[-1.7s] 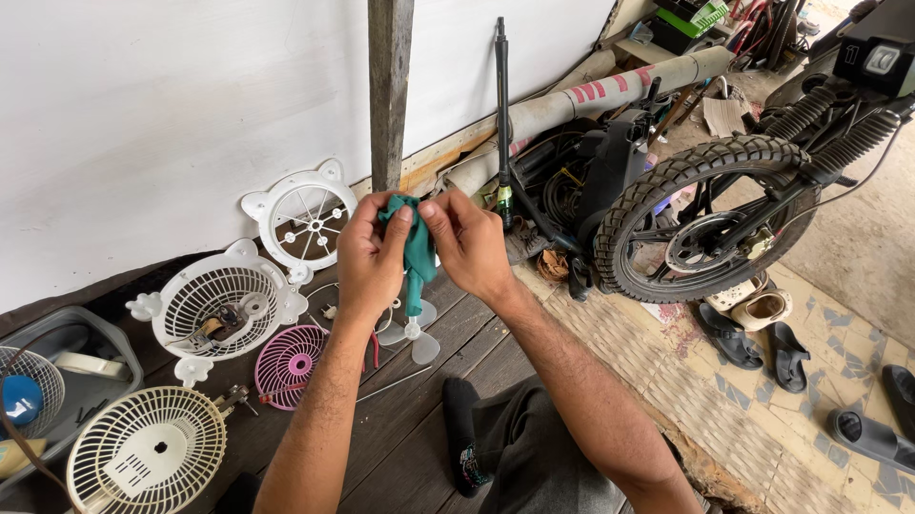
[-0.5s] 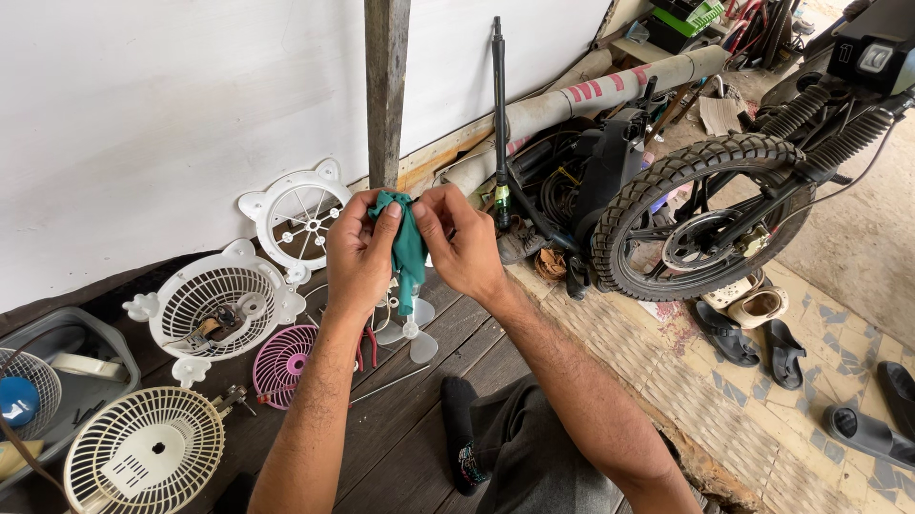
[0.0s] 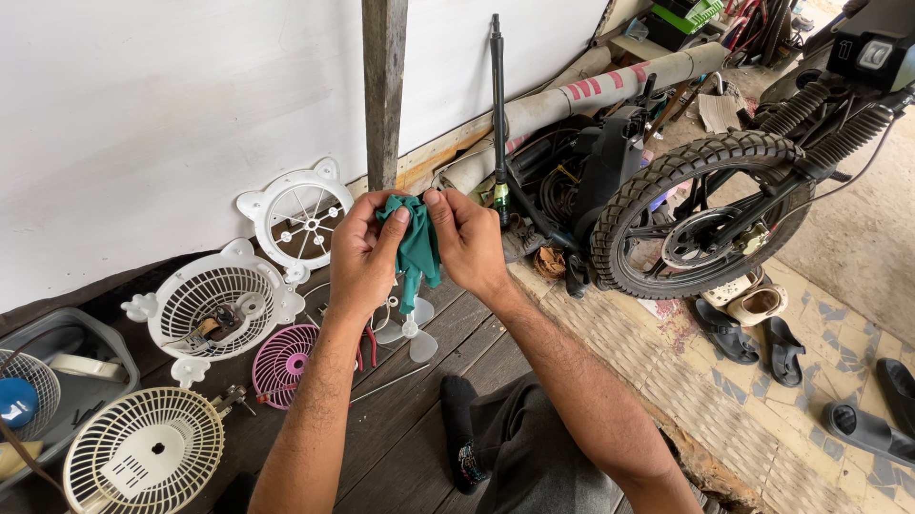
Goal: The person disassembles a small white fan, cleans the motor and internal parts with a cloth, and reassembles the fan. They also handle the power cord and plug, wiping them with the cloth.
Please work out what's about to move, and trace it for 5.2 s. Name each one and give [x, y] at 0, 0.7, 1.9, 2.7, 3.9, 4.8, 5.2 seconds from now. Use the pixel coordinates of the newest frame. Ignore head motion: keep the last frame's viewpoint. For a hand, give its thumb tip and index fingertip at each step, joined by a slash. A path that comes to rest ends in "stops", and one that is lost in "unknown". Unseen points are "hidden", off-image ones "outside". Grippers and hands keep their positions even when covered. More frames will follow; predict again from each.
teal cloth: [413, 243] [407, 242] [423, 238] [422, 244] [405, 267] [336, 297] [341, 323]
small metal screw: [422, 200] [404, 201] hidden hidden [400, 215] [382, 250] [365, 280]
left hand: [405, 211]/[407, 202] [408, 215]/[407, 199] [411, 234]/[406, 221] [410, 232]/[409, 218] [410, 239]/[389, 201] [332, 289]/[329, 275] [338, 318]/[336, 309]
right hand: [431, 195]/[440, 221] [419, 207]/[419, 209] [418, 214]/[421, 206] [422, 210]/[422, 210] [410, 218]/[400, 213] [384, 251]/[385, 249] [371, 277]/[370, 274]

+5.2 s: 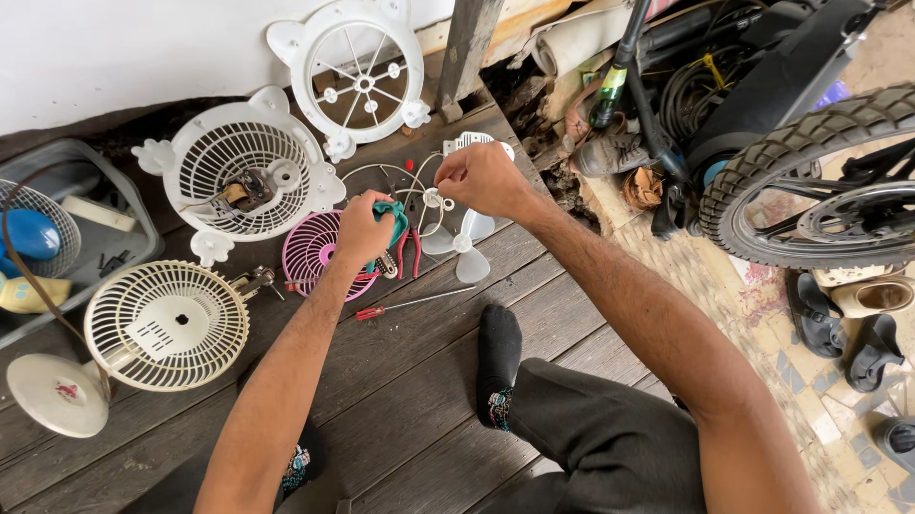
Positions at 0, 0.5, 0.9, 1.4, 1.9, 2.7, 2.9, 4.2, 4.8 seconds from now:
teal cloth: [390, 224] [393, 250] stops
small metal screw: [435, 187] [413, 172] [366, 160] [284, 150] [263, 148] hidden hidden hidden hidden
left hand: [388, 216]/[388, 203] [396, 255]/[396, 236] [309, 204]/[309, 184] [265, 191]/[245, 156] [267, 185]/[259, 162] [267, 185]/[259, 161] [266, 186]/[253, 156] [268, 183]/[249, 146] [267, 188]/[248, 147]
right hand: [444, 186]/[441, 181] [422, 168]/[420, 168] [376, 157]/[369, 151] [292, 146]/[286, 142] [266, 144]/[260, 142] [268, 150]/[278, 151] [276, 151]/[284, 151] [276, 157]/[276, 147] [263, 151]/[268, 148]

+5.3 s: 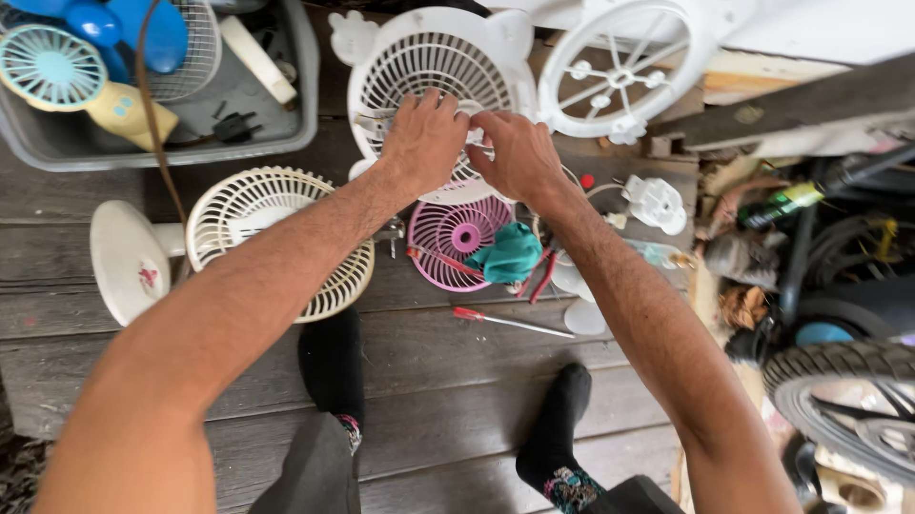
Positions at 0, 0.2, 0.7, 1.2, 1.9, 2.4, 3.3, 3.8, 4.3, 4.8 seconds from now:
red-handled screwdriver: [503, 321] [503, 321] [503, 321] [482, 319] [484, 321] [508, 320] [556, 332] [546, 360] hidden hidden
left hand: [447, 149]/[453, 127] [463, 217]/[469, 203] [476, 326]/[486, 312] [476, 324]/[484, 313] [477, 317]/[479, 313] [492, 315]/[499, 308] [519, 350]/[530, 338] [504, 384]/[517, 372] [496, 381]/[524, 370] [591, 397]/[616, 392]
right hand: [473, 153]/[473, 129] [497, 216]/[498, 196] [517, 324]/[515, 308] [513, 332]/[507, 318] [518, 334]/[511, 320] [530, 334]/[529, 320] [564, 359]/[560, 344] [558, 386]/[548, 371] [545, 417]/[539, 381] [583, 399]/[593, 367]

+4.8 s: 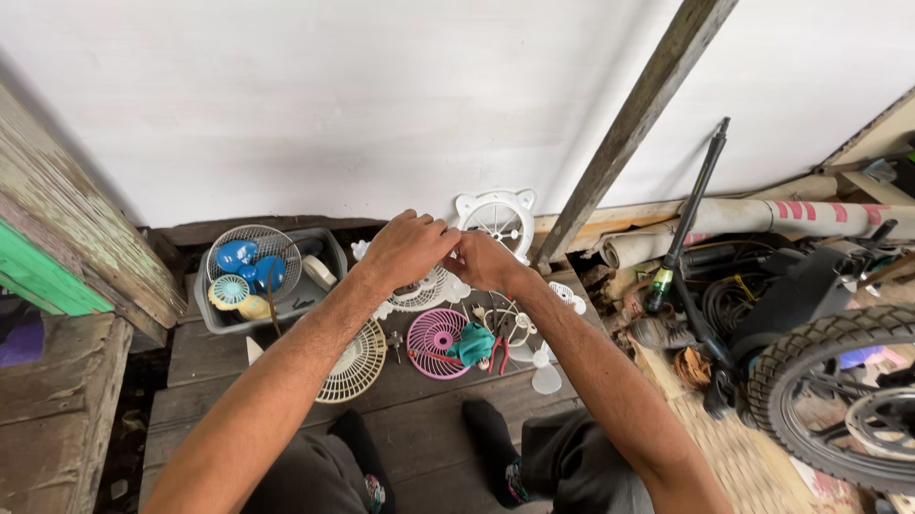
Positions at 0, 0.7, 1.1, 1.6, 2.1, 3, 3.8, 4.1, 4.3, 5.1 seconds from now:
red-handled screwdriver: hidden [422, 155] [399, 159] [414, 195] [410, 212] [409, 218] [403, 220] [405, 219] [405, 214] [400, 210]
left hand: [440, 251]/[443, 243] [420, 136]/[411, 122] [397, 152]/[391, 141] [403, 227]/[403, 219] [414, 241]/[410, 242] [413, 243]/[410, 251] [410, 247]/[409, 253] [411, 243]/[408, 240] [409, 231]/[406, 223] [409, 216]/[406, 210]
right hand: [447, 264]/[451, 256] [420, 160]/[415, 156] [401, 163]/[396, 157] [406, 187]/[407, 180] [398, 201]/[398, 194] [398, 208]/[399, 200] [394, 196]/[391, 190] [395, 204]/[398, 197] [392, 209]/[406, 204] [401, 208]/[394, 200]

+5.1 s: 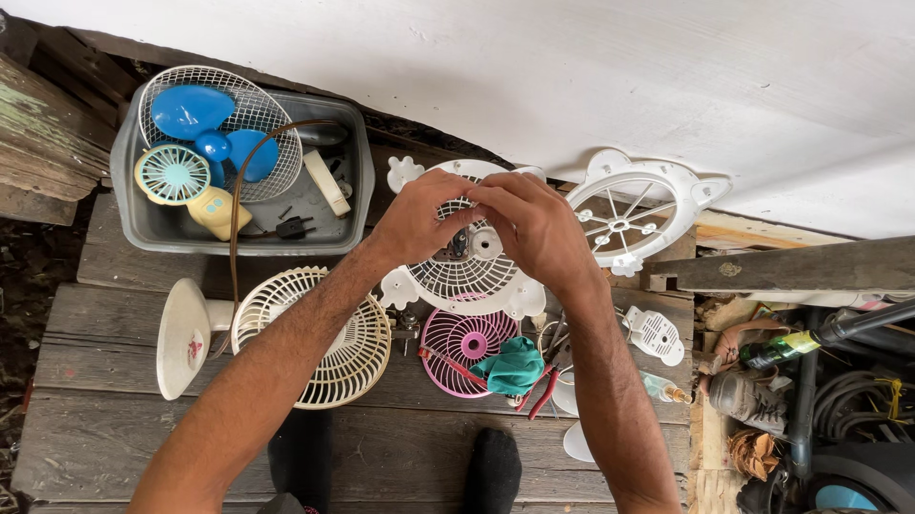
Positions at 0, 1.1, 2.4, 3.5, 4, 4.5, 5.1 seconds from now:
red-handled screwdriver: [473, 204] [468, 191] [464, 195] [473, 189] [477, 190] stops
left hand: [483, 217]/[482, 196] [473, 203]/[470, 178] [472, 200]/[467, 187] [483, 211]/[478, 186] [486, 196]/[484, 180] [487, 209]/[487, 191] [488, 200]/[482, 181]
right hand: [478, 209]/[471, 190] [474, 197]/[460, 168] [460, 171]/[485, 196] [463, 188]/[484, 185] [462, 182]/[500, 187] [486, 203]/[469, 174] [468, 189]/[492, 183]

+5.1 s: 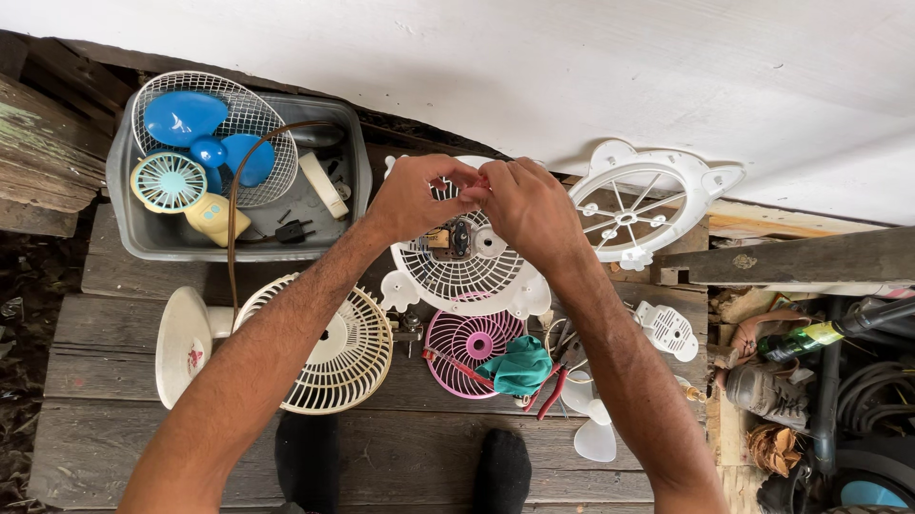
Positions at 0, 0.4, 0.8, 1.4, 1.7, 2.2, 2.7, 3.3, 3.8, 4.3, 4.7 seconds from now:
red-handled screwdriver: [478, 188] [478, 194] [470, 195] [470, 197] [473, 202] [468, 223] [471, 237] [461, 234] [462, 231] [460, 230] [454, 239]
left hand: [484, 202]/[479, 184] [481, 206]/[476, 188] [482, 207]/[472, 196] [475, 206]/[478, 193] [485, 218]/[477, 202] [465, 243]/[466, 207] [438, 253]/[447, 227] [438, 250]/[447, 227] [437, 252]/[448, 226] [434, 252]/[446, 226] [437, 251]/[442, 237]
right hand: [464, 192]/[488, 185] [469, 178]/[491, 195] [476, 199]/[471, 181] [466, 183]/[492, 191] [477, 179]/[506, 214] [492, 227]/[496, 221] [476, 230]/[508, 240] [479, 237]/[501, 225] [482, 219]/[485, 224] [468, 230]/[494, 225] [464, 233]/[473, 232]

